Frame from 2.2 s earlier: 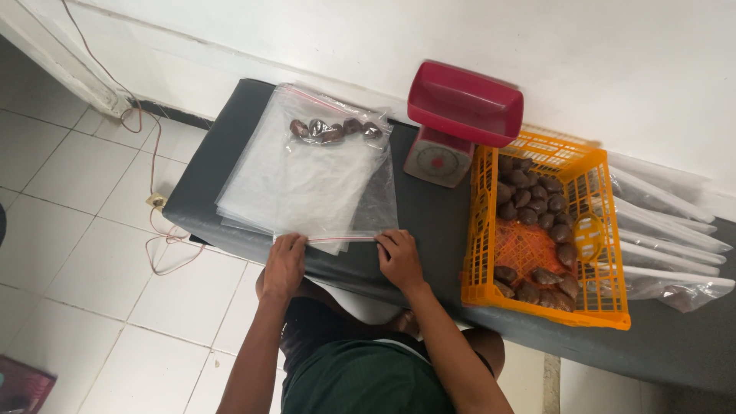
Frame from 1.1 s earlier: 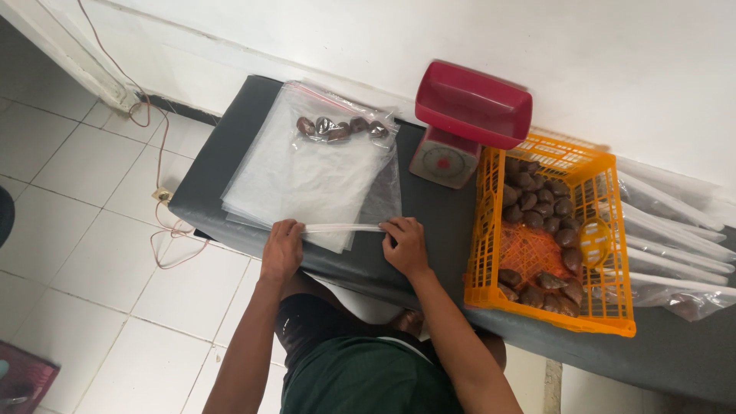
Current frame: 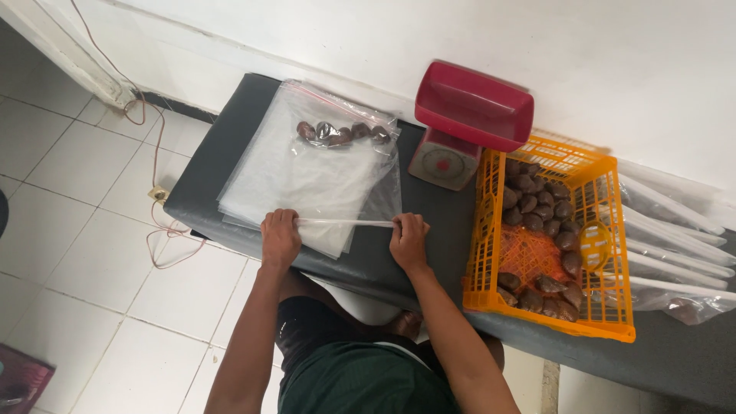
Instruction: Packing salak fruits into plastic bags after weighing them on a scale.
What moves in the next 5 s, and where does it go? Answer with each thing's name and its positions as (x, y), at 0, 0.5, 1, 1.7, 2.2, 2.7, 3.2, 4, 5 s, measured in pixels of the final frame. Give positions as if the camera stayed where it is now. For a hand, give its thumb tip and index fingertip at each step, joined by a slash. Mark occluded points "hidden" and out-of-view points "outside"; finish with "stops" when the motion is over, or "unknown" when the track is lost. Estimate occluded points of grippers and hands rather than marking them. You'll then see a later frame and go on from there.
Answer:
left hand: (293, 221)/(295, 219) (302, 225)/(302, 220) (302, 217)/(305, 213) (313, 223)/(312, 217) (315, 210)/(308, 207) (313, 215)/(311, 208) (311, 211)/(309, 207) (301, 211)/(303, 208) (298, 203)/(298, 200)
right hand: (398, 224)/(394, 222) (395, 225)/(387, 222) (395, 216)/(396, 215) (387, 218)/(381, 217) (388, 207)/(389, 210) (391, 212)/(386, 210) (390, 206)/(388, 207) (388, 212)/(387, 211) (388, 212)/(383, 208)

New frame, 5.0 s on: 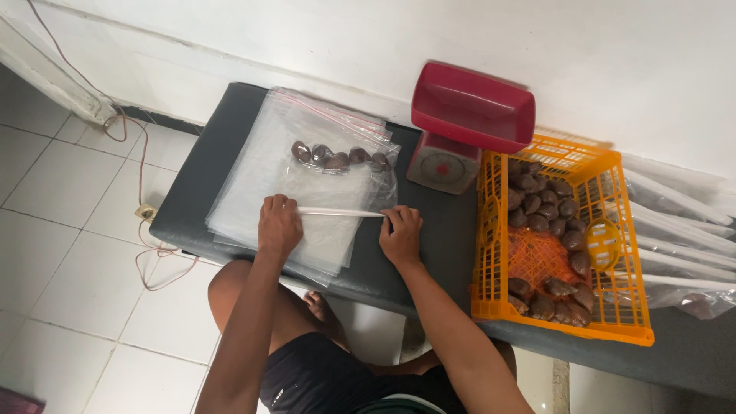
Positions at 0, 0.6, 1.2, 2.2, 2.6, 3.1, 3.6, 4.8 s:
clear zip bag filled with salak: (342, 175) (343, 174) (344, 174) (342, 173) (343, 171) (346, 166) (337, 162) (485, 260)
left hand: (294, 214)/(294, 211) (292, 208)/(293, 204) (294, 198)/(295, 193) (318, 186)/(316, 183) (321, 193)/(324, 184) (323, 181)/(327, 176) (327, 165)/(329, 163) (410, 248)/(415, 228)
right hand: (388, 219)/(383, 215) (393, 214)/(387, 210) (395, 211)/(390, 208) (395, 202)/(400, 197) (395, 201)/(395, 198) (386, 184)/(383, 175) (349, 169)/(348, 165) (550, 260)/(533, 255)

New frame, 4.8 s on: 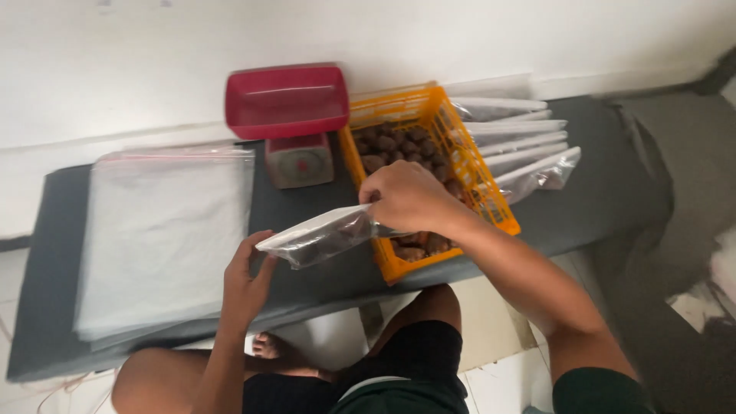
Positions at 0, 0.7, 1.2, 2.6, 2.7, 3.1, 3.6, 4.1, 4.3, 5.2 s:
clear zip bag filled with salak: (325, 235) (567, 188) (535, 183) (545, 170) stops
shiny brown salak fruit: (441, 211) (441, 211) (441, 211) (441, 211) (441, 211) (431, 205) (415, 197) (416, 205) (367, 144) hidden
left hand: (272, 254)/(269, 234) (481, 234)/(489, 211) (484, 215)/(468, 191) (442, 203)/(444, 194) (416, 201)/(415, 191) (405, 220)/(403, 217) (409, 226)/(406, 184) (418, 220)/(416, 193) (372, 157)/(354, 136) (281, 85)/(260, 79)
right hand: (372, 208)/(363, 209) (603, 179)/(596, 173) (539, 187)/(557, 153) (459, 182)/(472, 148) (444, 190)/(447, 162) (441, 212)/(435, 203) (421, 187)/(414, 196) (421, 187)/(412, 199) (420, 194)/(421, 196) (423, 191)/(419, 189)

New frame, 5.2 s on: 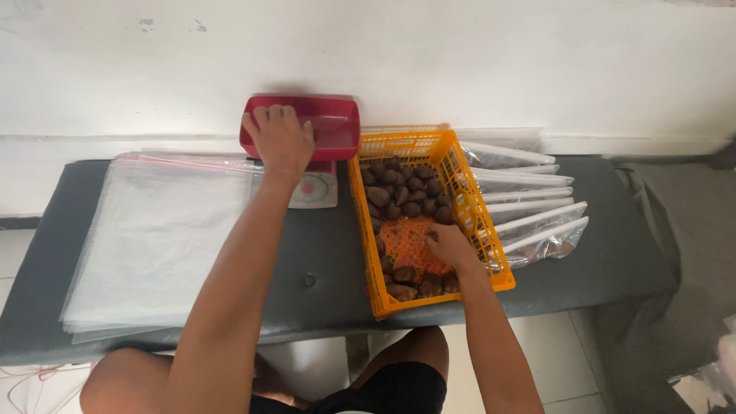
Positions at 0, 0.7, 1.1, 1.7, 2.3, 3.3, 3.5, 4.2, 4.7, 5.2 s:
brown salak fruit: hidden hidden (419, 243) (420, 226) (347, 150) (286, 133) stops
brown salak fruit: hidden hidden hidden hidden hidden hidden hidden (445, 227) (436, 210) (348, 128)
orange mesh net: (409, 243) (432, 233) (423, 244) (429, 257) (412, 245) (416, 244) stops
left hand: (307, 123)/(289, 116) (413, 244)/(407, 234) (402, 225)/(409, 220) (425, 240)/(411, 219) (353, 165)/(338, 144) (398, 196)/(401, 198) (390, 213)/(404, 213) (390, 223)/(399, 225) (368, 217)/(371, 194) (370, 211)/(369, 194)
right hand: (427, 240)/(425, 237) (416, 271)/(409, 250) (410, 249)/(417, 251) (435, 219)/(420, 219) (433, 232)/(429, 230) (434, 233)/(433, 230) (443, 223)/(442, 226) (443, 240)/(446, 219) (437, 212)/(444, 202) (351, 140)/(349, 115)

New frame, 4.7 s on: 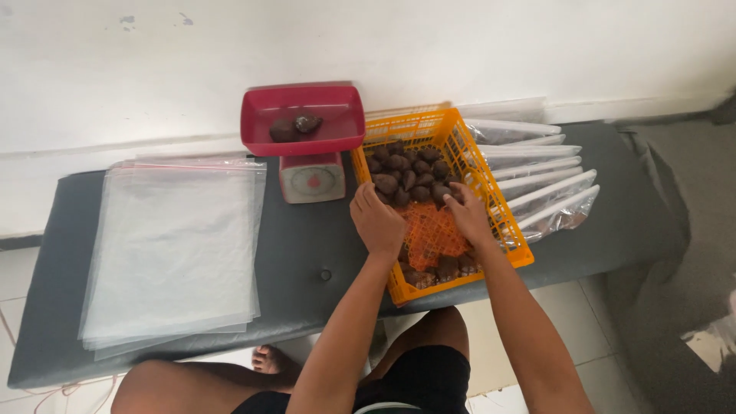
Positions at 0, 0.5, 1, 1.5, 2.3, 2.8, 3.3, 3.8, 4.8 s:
brown salak fruit: (442, 194) (347, 119) (327, 117) stops
brown salak fruit: hidden hidden (465, 214) (463, 217) (456, 221) (437, 206) (419, 199) (322, 120) (317, 126)
left hand: (375, 210)/(376, 185) (376, 203)/(374, 185) (376, 201)/(375, 186) (373, 200)/(373, 186) (374, 203)/(372, 189) (438, 230)/(429, 199) (421, 211)/(415, 191) (328, 129)/(309, 118) (300, 103)/(304, 108)
right hand: (445, 197)/(450, 186) (352, 131)/(347, 106) (432, 142)/(428, 133) (458, 225)/(458, 206) (456, 229)/(459, 215) (451, 199)/(436, 199) (440, 201)/(434, 213) (432, 207)/(433, 218) (427, 211)/(430, 225)

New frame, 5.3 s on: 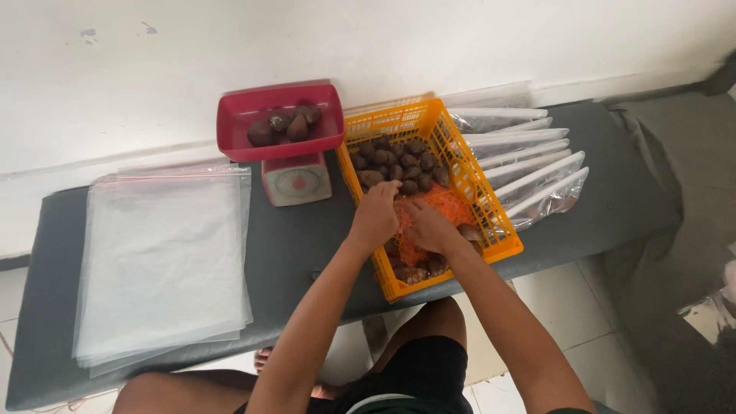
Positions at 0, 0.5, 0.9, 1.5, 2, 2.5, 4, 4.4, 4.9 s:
brown salak fruit: hidden hidden (400, 210) (362, 125) (309, 131) stops
orange mesh net: (437, 219) (436, 222) (409, 236) stops
empty clear zip bag: (164, 260) (164, 260) (164, 260) (164, 260) (164, 260) (164, 260) outside (187, 257) (246, 272)
left hand: (384, 207)/(402, 185) (376, 216)/(394, 191) (373, 224)/(379, 214) (304, 269)/(304, 255) (298, 269)/(300, 257) (275, 261)/(278, 254) outside/(16, 288) (173, 197)/(178, 199) (236, 280)/(225, 261)
right hand: (403, 231)/(398, 204) (401, 226)/(400, 224) (413, 210)/(410, 208) (382, 127)/(374, 120) (333, 117)/(325, 118) (353, 219)/(349, 219) (218, 297)/(209, 274) (234, 308)/(242, 286) (282, 284)/(287, 283)

